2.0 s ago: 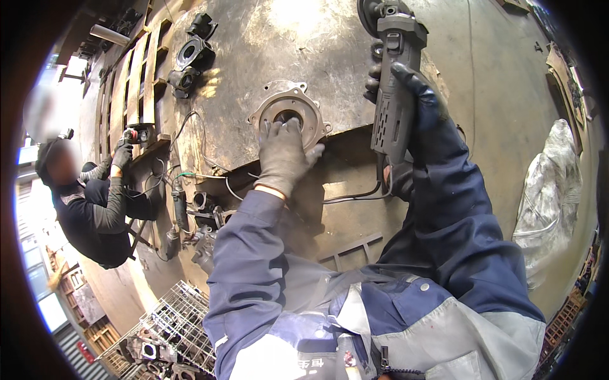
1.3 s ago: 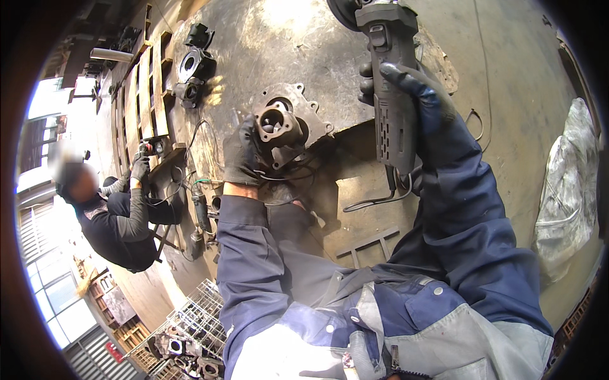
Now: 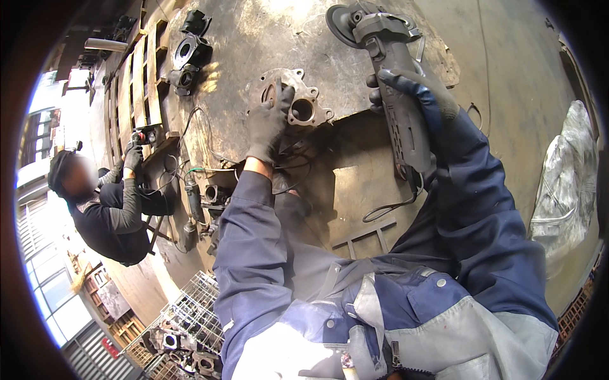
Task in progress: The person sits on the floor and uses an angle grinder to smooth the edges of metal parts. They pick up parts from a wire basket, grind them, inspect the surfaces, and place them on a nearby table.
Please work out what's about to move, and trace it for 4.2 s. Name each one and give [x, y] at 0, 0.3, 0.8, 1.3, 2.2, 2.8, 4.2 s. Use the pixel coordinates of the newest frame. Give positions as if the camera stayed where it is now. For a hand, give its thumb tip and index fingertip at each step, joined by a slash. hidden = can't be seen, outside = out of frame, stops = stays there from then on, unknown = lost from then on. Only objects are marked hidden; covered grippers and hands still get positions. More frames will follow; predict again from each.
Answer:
dark gray angle grinder: [398, 87] [396, 99] [359, 125] [348, 125] [368, 123] [364, 146] [391, 112]
left hand: [286, 99]/[284, 106] [270, 95]/[267, 101] [240, 90]/[268, 106] [237, 93]/[264, 106] [248, 93]/[266, 107] [247, 96]/[267, 108] [277, 115]/[276, 110]
right hand: [389, 74]/[380, 65] [383, 91]/[379, 86] [340, 123]/[340, 117] [326, 128]/[331, 123] [355, 108]/[345, 120] [354, 163]/[351, 143] [393, 102]/[375, 100]

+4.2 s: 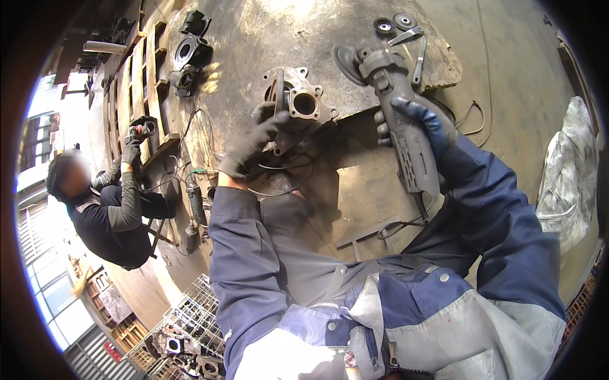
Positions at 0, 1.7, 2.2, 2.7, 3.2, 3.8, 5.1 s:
dark gray angle grinder: [399, 109] [392, 103] [361, 127] [343, 126] [346, 124] [380, 95] [360, 118]
left hand: [282, 113]/[281, 109] [282, 92]/[283, 98] [239, 82]/[276, 95] [236, 85]/[275, 97] [239, 85]/[276, 95] [295, 130]/[290, 108] [253, 87]/[274, 106]
right hand: [402, 99]/[382, 98] [382, 91]/[373, 88] [340, 131]/[341, 122] [325, 138]/[327, 117] [331, 137]/[333, 118] [360, 93]/[360, 86] [341, 125]/[345, 115]

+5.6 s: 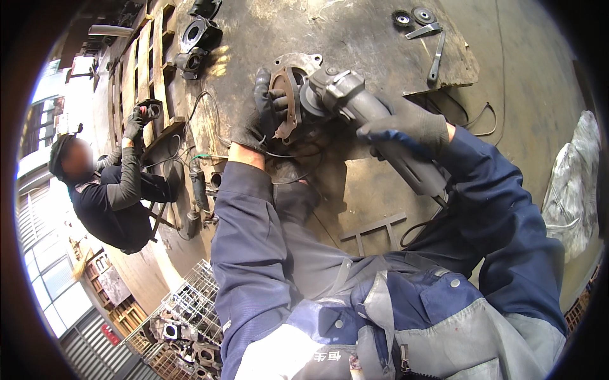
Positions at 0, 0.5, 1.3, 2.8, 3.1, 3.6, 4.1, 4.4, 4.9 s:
dark gray angle grinder: [373, 121] [381, 107] [403, 145] [385, 124] [348, 108] [367, 161] [427, 81] [428, 81] [423, 97]
cast metal turbo housing with round flange: [301, 103] [306, 99] [306, 103] [287, 102] [280, 110] [280, 110] [305, 97] [311, 94] [311, 98]
left hand: [261, 71]/[286, 91] [264, 72]/[286, 92] [267, 70]/[287, 92] [242, 74]/[267, 84] [211, 80]/[234, 81] [175, 98]/[196, 93] [304, 131]/[287, 103] [302, 99]/[296, 96] [270, 70]/[296, 77]
right hand: [360, 135]/[362, 120] [365, 107]/[360, 103] [396, 146]/[385, 137] [373, 125]/[368, 117] [341, 114]/[327, 110] [358, 178]/[354, 154] [419, 64]/[405, 64] [417, 62]/[403, 60] [406, 88]/[403, 81]

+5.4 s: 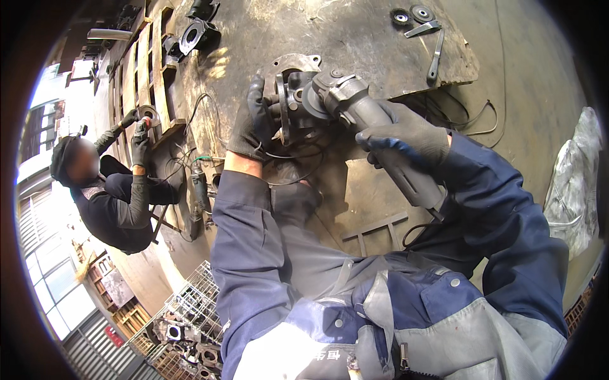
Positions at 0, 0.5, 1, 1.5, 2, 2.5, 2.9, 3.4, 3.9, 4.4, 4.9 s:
dark gray angle grinder: [373, 128] [361, 127] [368, 127] [360, 134] [364, 136] [395, 111] [410, 94] [414, 88] [417, 101] [401, 116] [364, 116]
left hand: [256, 76]/[292, 97] [256, 78]/[290, 98] [256, 78]/[292, 98] [253, 79]/[288, 98] [253, 79]/[289, 98] [277, 93]/[294, 100] [308, 144]/[299, 104] [269, 80]/[285, 91] [264, 73]/[288, 86] [259, 72]/[288, 77] [253, 76]/[282, 88]
right hand: [356, 138]/[360, 125] [346, 142]/[347, 117] [353, 141]/[355, 127] [347, 156]/[348, 120] [353, 159]/[350, 121] [377, 116]/[376, 97] [394, 86]/[391, 87] [397, 81]/[393, 78] [401, 94]/[400, 89] [383, 117]/[382, 103] [345, 130]/[350, 100]

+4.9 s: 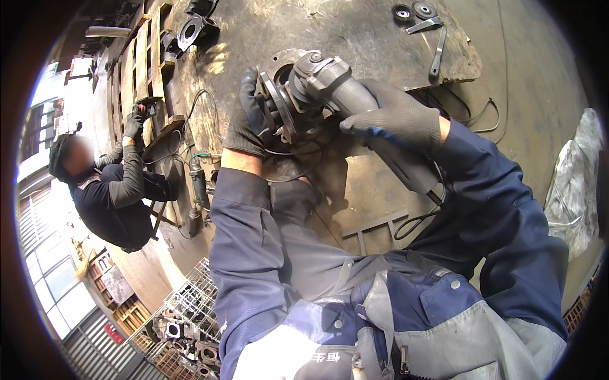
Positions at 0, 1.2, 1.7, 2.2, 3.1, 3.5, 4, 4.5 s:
dark gray angle grinder: [364, 112] [371, 134] [385, 122] [429, 71] [447, 33] [469, 32] [464, 45] [466, 48]
cast metal turbo housing with round flange: [290, 103] [287, 102] [290, 101] [292, 97] [212, 215] [262, 273] [257, 260] [261, 261]
left hand: [251, 71]/[281, 83] [248, 74]/[270, 77] [248, 75]/[273, 74] [263, 66]/[288, 67] [206, 218]/[216, 214] [258, 273]/[261, 275] [274, 249]/[258, 256] [278, 251]/[262, 258]
right hand: [346, 127]/[351, 96] [370, 162]/[363, 120] [374, 123]/[370, 116] [439, 62]/[420, 70] [463, 29]/[435, 23] [484, 34]/[456, 26] [471, 33]/[447, 26] [476, 35]/[454, 27]

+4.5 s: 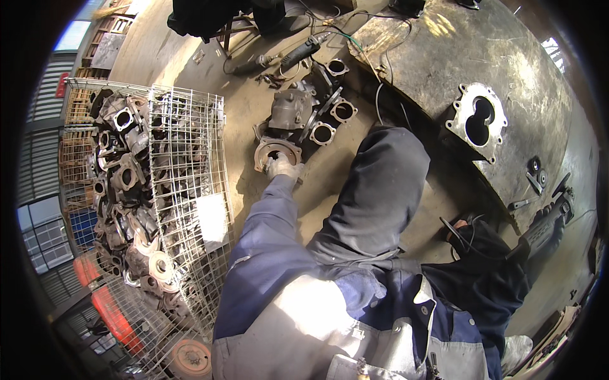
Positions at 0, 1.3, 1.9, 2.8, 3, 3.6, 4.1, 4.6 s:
dark gray angle grinder: [549, 220] [542, 219] [538, 211] [520, 197] [515, 191] [528, 168] [537, 166] [524, 156]
left hand: [302, 166]/[279, 155] [272, 141]/[273, 144] [493, 177]/[495, 163] [513, 191]/[514, 185] [507, 180]/[511, 188] [524, 168]/[531, 164] [530, 173]/[528, 178] [525, 212]/[518, 203]
right hand: [560, 223]/[555, 207] [553, 219]/[544, 203] [542, 209]/[534, 201] [521, 199]/[522, 186] [516, 197]/[527, 187] [535, 193]/[531, 172] [532, 197]/[525, 183] [511, 167]/[523, 171]

